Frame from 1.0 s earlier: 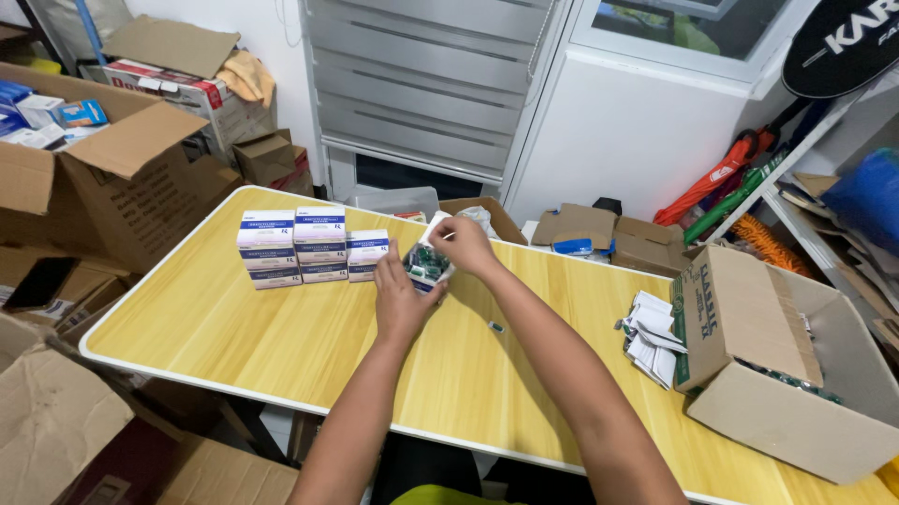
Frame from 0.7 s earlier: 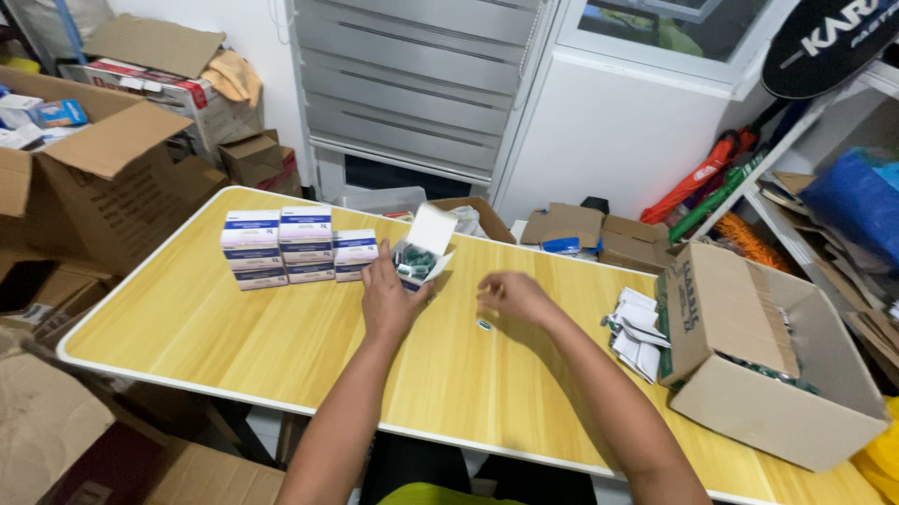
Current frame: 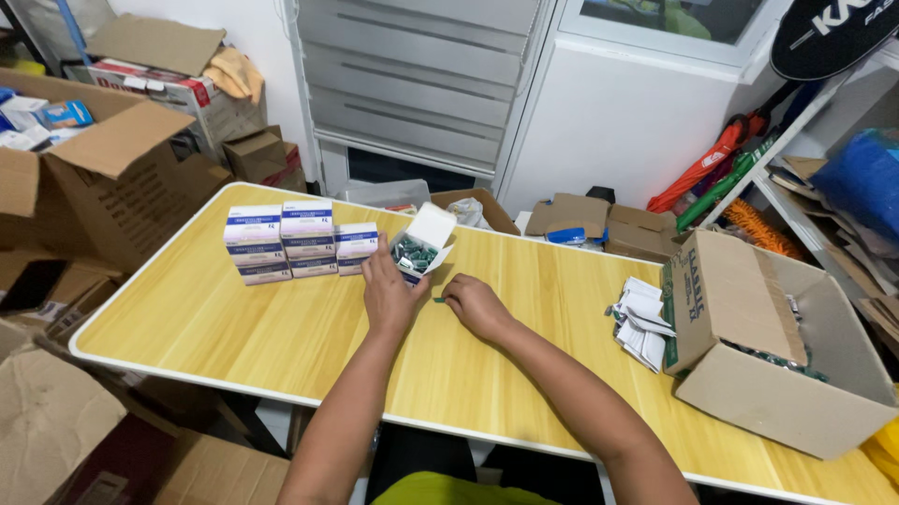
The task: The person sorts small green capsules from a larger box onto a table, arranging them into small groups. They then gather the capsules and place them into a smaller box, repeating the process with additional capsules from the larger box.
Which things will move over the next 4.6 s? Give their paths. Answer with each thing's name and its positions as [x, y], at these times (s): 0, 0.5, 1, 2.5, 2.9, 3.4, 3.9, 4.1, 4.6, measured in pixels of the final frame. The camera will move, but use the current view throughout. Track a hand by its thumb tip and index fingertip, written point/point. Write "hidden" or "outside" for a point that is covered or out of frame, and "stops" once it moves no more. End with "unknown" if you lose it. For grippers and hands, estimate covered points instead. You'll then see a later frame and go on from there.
small white and blue medicine box: [416, 254] [416, 259] [420, 257] [410, 264] [410, 261] [420, 268] [420, 256] [387, 212] [356, 227]
single green capsule packet: [441, 299] [427, 247] hidden hidden hidden hidden hidden hidden hidden
left hand: [430, 278]/[381, 232] [431, 283]/[378, 236] [432, 284]/[383, 240] [426, 292]/[392, 247] [428, 285]/[397, 255] [414, 286]/[405, 268] [401, 267]/[394, 249] [367, 258]/[341, 241] [420, 267]/[396, 240]
right hand: [448, 300]/[447, 298] [428, 247]/[429, 243] [464, 233]/[471, 221] [421, 277]/[427, 271] [415, 271]/[412, 264] [428, 286]/[424, 274] [430, 274]/[431, 245] [406, 235]/[401, 204] [510, 290]/[492, 245]

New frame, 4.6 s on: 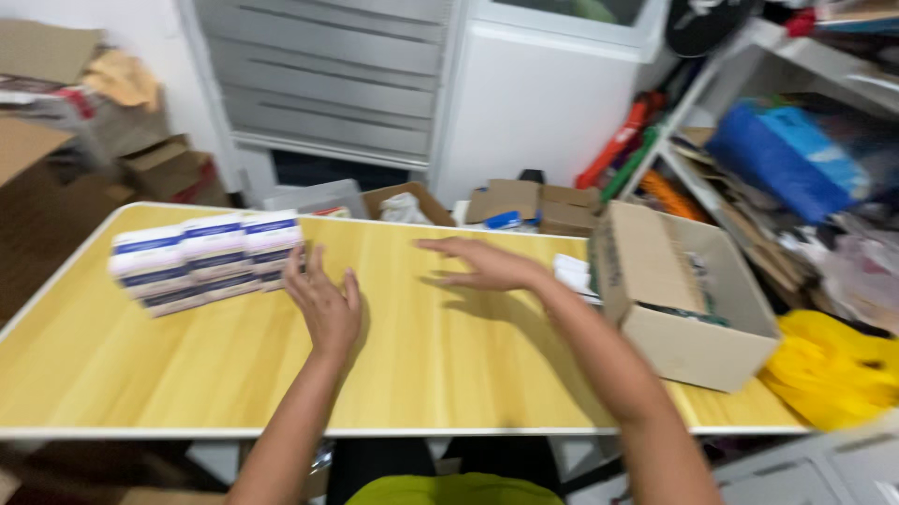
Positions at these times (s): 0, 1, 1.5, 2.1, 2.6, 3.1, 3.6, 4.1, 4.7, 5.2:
large cardboard box of capsules: [677, 297] [713, 291] [716, 307] [689, 289] stops
handful of green capsule packets: hidden [649, 313] [719, 269] [666, 205] [527, 278] [528, 312] [533, 309] [541, 310] [556, 309] [553, 308]
left hand: [350, 272]/[319, 247] [656, 272]/[673, 233] [671, 300]/[691, 259] [577, 244]/[577, 239] [505, 250]/[523, 252] [504, 247]/[493, 243] [519, 261]/[521, 261] [555, 303]/[521, 277] [559, 292]/[544, 270] [557, 289]/[544, 270]
right hand: [444, 283]/[421, 241] [658, 333]/[632, 303] [714, 284]/[705, 267] [655, 228]/[646, 208] [531, 301]/[516, 277] [521, 329]/[508, 299] [628, 239]/[625, 234] [613, 255]/[617, 248] [676, 250]/[667, 241] [653, 305]/[646, 296]

